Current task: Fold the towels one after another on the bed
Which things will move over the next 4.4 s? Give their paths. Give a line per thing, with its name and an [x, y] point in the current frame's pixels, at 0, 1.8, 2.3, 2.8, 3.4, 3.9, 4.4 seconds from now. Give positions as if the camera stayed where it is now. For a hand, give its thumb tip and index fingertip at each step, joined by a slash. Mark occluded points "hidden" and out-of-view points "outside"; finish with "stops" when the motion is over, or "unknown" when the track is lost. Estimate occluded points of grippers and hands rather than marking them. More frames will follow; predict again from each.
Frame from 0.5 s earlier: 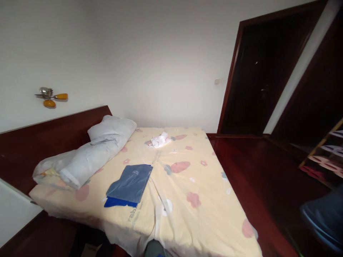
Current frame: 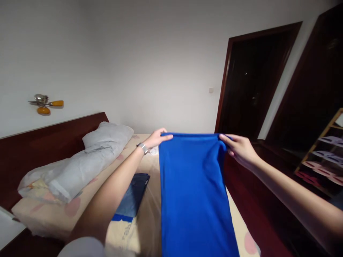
bright blue towel: [195, 200] [188, 205] [191, 204] stops
left hand: [176, 138]/[168, 139] [166, 251]/[172, 252] [167, 241]/[171, 241] [173, 241]/[174, 240] [175, 236]/[178, 236] [173, 238]/[174, 239] [172, 233]/[174, 234]
right hand: [222, 138]/[222, 144] outside [213, 254]/[214, 253] unknown

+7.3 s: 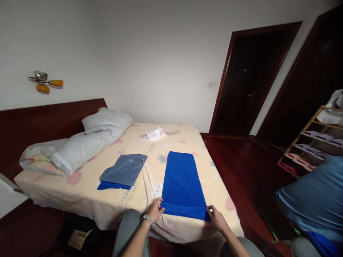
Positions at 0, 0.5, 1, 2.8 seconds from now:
left hand: [162, 208]/[163, 201] [162, 206]/[164, 205] [164, 214]/[169, 207] [160, 204]/[164, 200]
right hand: [208, 208]/[206, 210] [208, 215]/[206, 211] [208, 223]/[203, 213] [208, 211]/[207, 210]

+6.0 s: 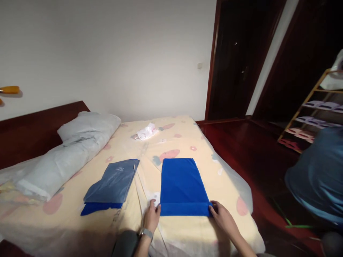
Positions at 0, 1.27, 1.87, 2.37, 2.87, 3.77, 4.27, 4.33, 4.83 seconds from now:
bright blue towel: [183, 186] [185, 200] [184, 190] [184, 189] [186, 205] [186, 194] [185, 199] stops
left hand: [159, 205]/[158, 202] [158, 239]/[165, 224] [161, 207]/[161, 205] [162, 201]/[161, 206] [162, 219]/[161, 219] [162, 207]/[161, 204] [163, 209]/[162, 219] [162, 212]/[160, 221] [162, 221]/[166, 210]
right hand: [211, 204]/[210, 203] [223, 242]/[215, 222] [212, 206]/[211, 204] [207, 199]/[209, 201] [216, 217]/[218, 217] [213, 204]/[213, 202] [211, 206]/[213, 205] [212, 209]/[214, 207] [214, 218]/[212, 208]

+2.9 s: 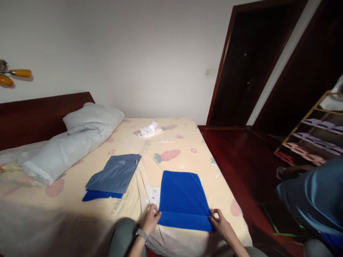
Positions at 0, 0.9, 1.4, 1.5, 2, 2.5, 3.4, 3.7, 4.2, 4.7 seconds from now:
bright blue towel: [184, 201] [184, 191] [183, 195] [183, 197] [183, 196] [183, 189] [183, 194] [185, 195] [184, 191] [183, 184]
left hand: [160, 211]/[159, 211] [161, 201]/[159, 198] [161, 202]/[159, 211] [161, 205]/[158, 213] [160, 212]/[165, 203] [161, 188]/[161, 191] [161, 194]/[159, 198] [163, 191]/[159, 195] [160, 201]/[165, 191] [164, 185]/[166, 180]
right hand: [211, 214]/[212, 214] [209, 202]/[209, 201] [207, 204]/[208, 203] [208, 206]/[210, 205] [209, 214]/[207, 206] [205, 190]/[206, 192] [205, 196]/[206, 197] [208, 201]/[207, 197] [206, 199]/[204, 195] [203, 189]/[202, 184]

